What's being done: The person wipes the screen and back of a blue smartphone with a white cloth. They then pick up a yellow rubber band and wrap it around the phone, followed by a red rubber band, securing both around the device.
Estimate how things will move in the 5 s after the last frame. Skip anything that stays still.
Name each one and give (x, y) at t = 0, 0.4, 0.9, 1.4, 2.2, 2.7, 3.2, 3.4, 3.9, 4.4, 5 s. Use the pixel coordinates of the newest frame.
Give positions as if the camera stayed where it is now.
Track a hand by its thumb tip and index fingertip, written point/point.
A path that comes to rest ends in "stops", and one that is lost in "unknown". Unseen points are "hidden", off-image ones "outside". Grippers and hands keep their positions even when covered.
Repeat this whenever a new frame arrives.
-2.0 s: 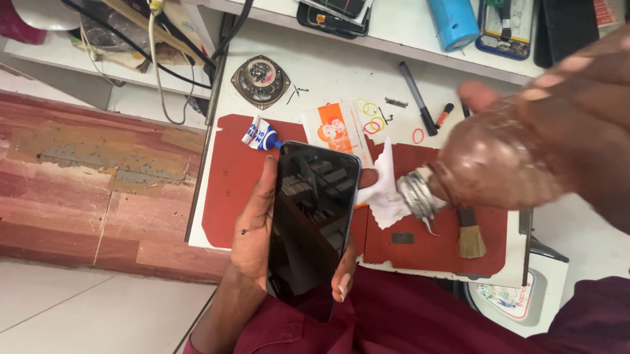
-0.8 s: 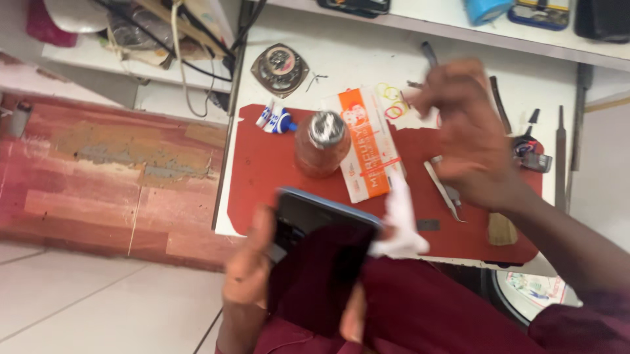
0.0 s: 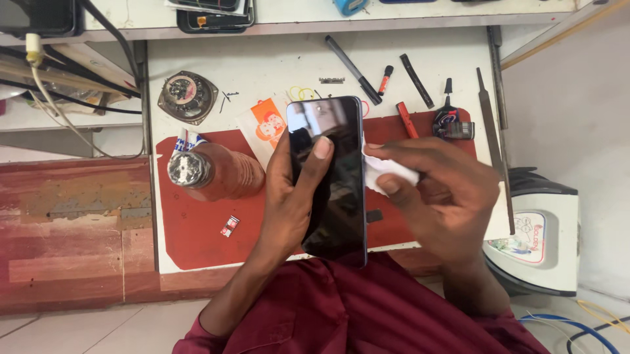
blue smartphone: (332, 180) (333, 171) (327, 165) (330, 152) (337, 138) (344, 138) (363, 161) (354, 151) (351, 150) (351, 163) (385, 209)
white cloth: (384, 173) (385, 175) (378, 191) (391, 233) (395, 227) (393, 234) (398, 177) (394, 224) (456, 221) (394, 215) (444, 209)
left hand: (324, 143)/(330, 122) (335, 146)/(327, 120) (331, 146)/(311, 113) (325, 123)/(324, 99) (325, 103)/(332, 89) (329, 103)/(340, 99) (366, 132)/(358, 105) (350, 119)/(350, 103) (336, 108)/(353, 101) (352, 142)/(338, 111) (383, 234)/(360, 204)
right hand: (386, 169)/(387, 150) (389, 163)/(393, 149) (375, 173)/(385, 165) (388, 211)/(400, 207) (392, 208)/(400, 201) (401, 213)/(413, 201) (406, 169)/(416, 161) (400, 218)/(409, 203) (469, 215)/(480, 215) (400, 202)/(411, 195) (427, 186)/(454, 166)

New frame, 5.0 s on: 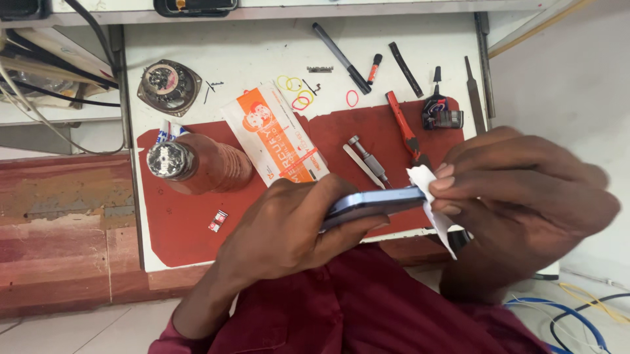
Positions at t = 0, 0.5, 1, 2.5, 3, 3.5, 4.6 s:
blue smartphone: (374, 205) (361, 209) (368, 213) (358, 249) (364, 226) (336, 177) (310, 158)
white cloth: (433, 205) (393, 218) (409, 215) (419, 235) (414, 221) (374, 209) (363, 208)
left hand: (372, 230)/(348, 200) (378, 229)/(355, 203) (380, 227)/(365, 204) (363, 245)/(402, 256) (356, 224)/(387, 221) (356, 194)/(342, 154) (300, 167)/(310, 140)
right hand: (415, 180)/(442, 159) (373, 203)/(386, 169) (411, 207)/(428, 175) (424, 255)/(440, 243) (410, 236)/(414, 206) (378, 190)/(386, 168) (364, 200)/(379, 182)

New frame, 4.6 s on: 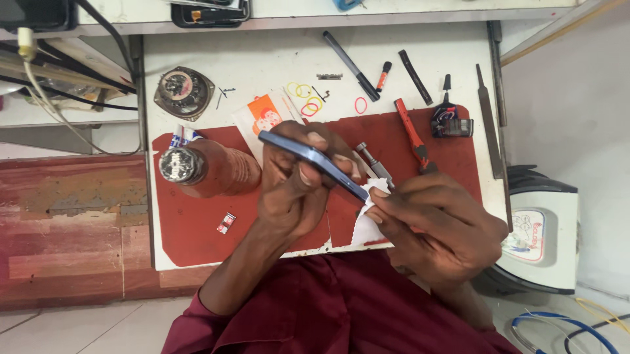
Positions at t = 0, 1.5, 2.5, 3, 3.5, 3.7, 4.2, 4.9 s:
blue smartphone: (317, 164) (353, 164) (315, 148) (314, 147) (304, 145) (310, 144) (417, 127) (413, 166)
white cloth: (368, 214) (402, 206) (342, 232) (376, 206) (360, 205) (349, 209) (483, 142) (437, 163)
left hand: (306, 172)/(318, 146) (367, 172)/(358, 153) (316, 120)/(314, 99) (260, 81)/(289, 81) (250, 75)/(274, 81) (263, 76)/(286, 88) (375, 136)/(307, 93) (392, 205)/(429, 128)
right hand: (370, 206)/(385, 189) (402, 195)/(422, 182) (335, 215)/(345, 199) (367, 208)/(374, 201) (365, 194)/(368, 199) (359, 203)/(371, 199) (508, 115)/(501, 103) (454, 139)/(460, 145)

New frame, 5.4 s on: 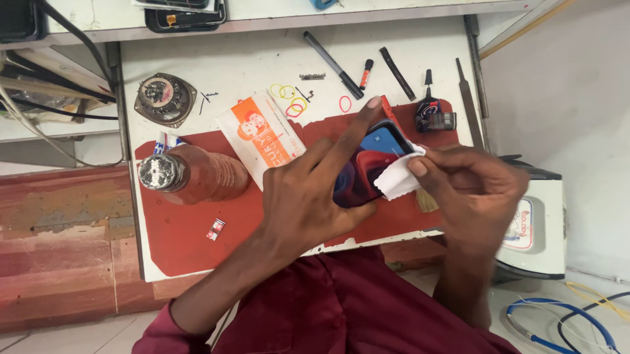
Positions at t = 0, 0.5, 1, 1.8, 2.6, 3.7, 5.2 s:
blue smartphone: (369, 167) (369, 166) (365, 156) (369, 159) (309, 131) (329, 150) (306, 140)
white cloth: (398, 176) (409, 181) (379, 196) (383, 185) (354, 220) (324, 187) (325, 200)
left hand: (368, 207)/(369, 109) (372, 205)/(366, 107) (402, 188)/(346, 95) (372, 163)/(344, 114) (281, 97)/(306, 76) (304, 127)/(349, 139) (274, 97)/(317, 140)
right hand: (415, 159)/(426, 151) (428, 171)/(439, 165) (404, 178)/(417, 178) (395, 173)/(403, 173) (362, 211)/(368, 196) (339, 179)/(331, 173) (337, 205)/(330, 203)

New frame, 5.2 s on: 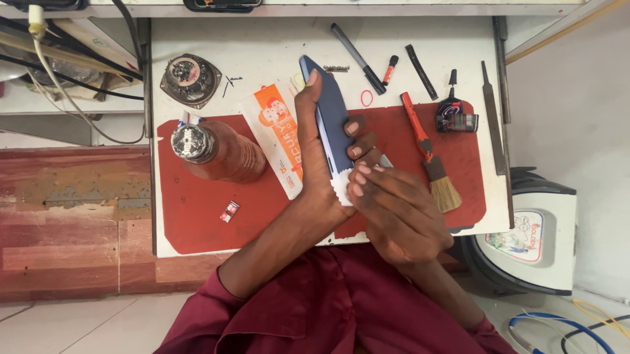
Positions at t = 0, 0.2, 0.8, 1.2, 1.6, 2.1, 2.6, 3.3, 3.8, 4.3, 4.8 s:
blue smartphone: (330, 123) (325, 133) (313, 308) outside (112, 274) (130, 233) (129, 233) (128, 231) (136, 234) (135, 237) (129, 234)
white cloth: (342, 187) (345, 187) (392, 154) stops
small SIM tray with red and white cards: (229, 211) (229, 211) (229, 211) (231, 216) (231, 216) (234, 223) (222, 244) stops
left hand: (303, 77)/(341, 124) (295, 85)/(338, 136) outside/(362, 254) outside (97, 259)/(77, 197) (114, 218)/(78, 190) (132, 208)/(62, 199) (155, 203)/(59, 210) (167, 205)/(68, 207) (175, 205)/(68, 209) (168, 201)/(55, 211)
right hand: (357, 187)/(351, 183) (370, 203)/(362, 191) (292, 197)/(295, 186) (210, 237)/(219, 213) (209, 238)/(216, 220) (216, 242)/(225, 225) (215, 252)/(220, 239) (206, 258)/(216, 244) (219, 254)/(228, 244) (220, 252)/(228, 241) (218, 254)/(222, 240)

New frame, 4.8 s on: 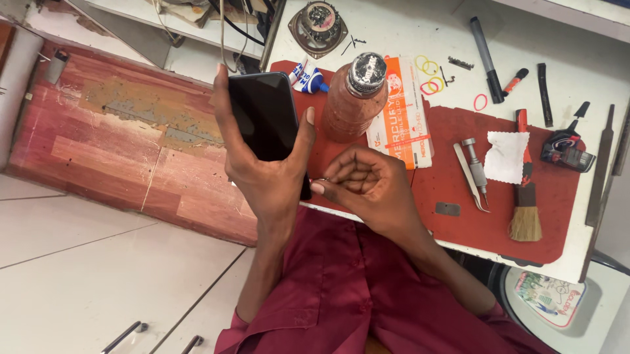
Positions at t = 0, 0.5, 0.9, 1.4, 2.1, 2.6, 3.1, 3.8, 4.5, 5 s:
blue smartphone: (270, 131) (282, 133) (280, 132) (280, 128) (283, 130) (284, 132) stops
left hand: (312, 114)/(225, 79) (321, 120)/(237, 72) (321, 120)/(242, 72) (318, 117)/(240, 68) (317, 117)/(245, 70) (316, 119)/(245, 67) (317, 120)/(247, 66) (318, 127)/(249, 70) stops
right hand: (321, 188)/(328, 176) (326, 189)/(325, 183) (324, 188)/(321, 179) (329, 189)/(323, 176) (325, 187)/(319, 177) (323, 187)/(316, 179) (322, 187)/(317, 179) (325, 185)/(318, 183) (323, 188)/(315, 182) (324, 181)/(313, 181)

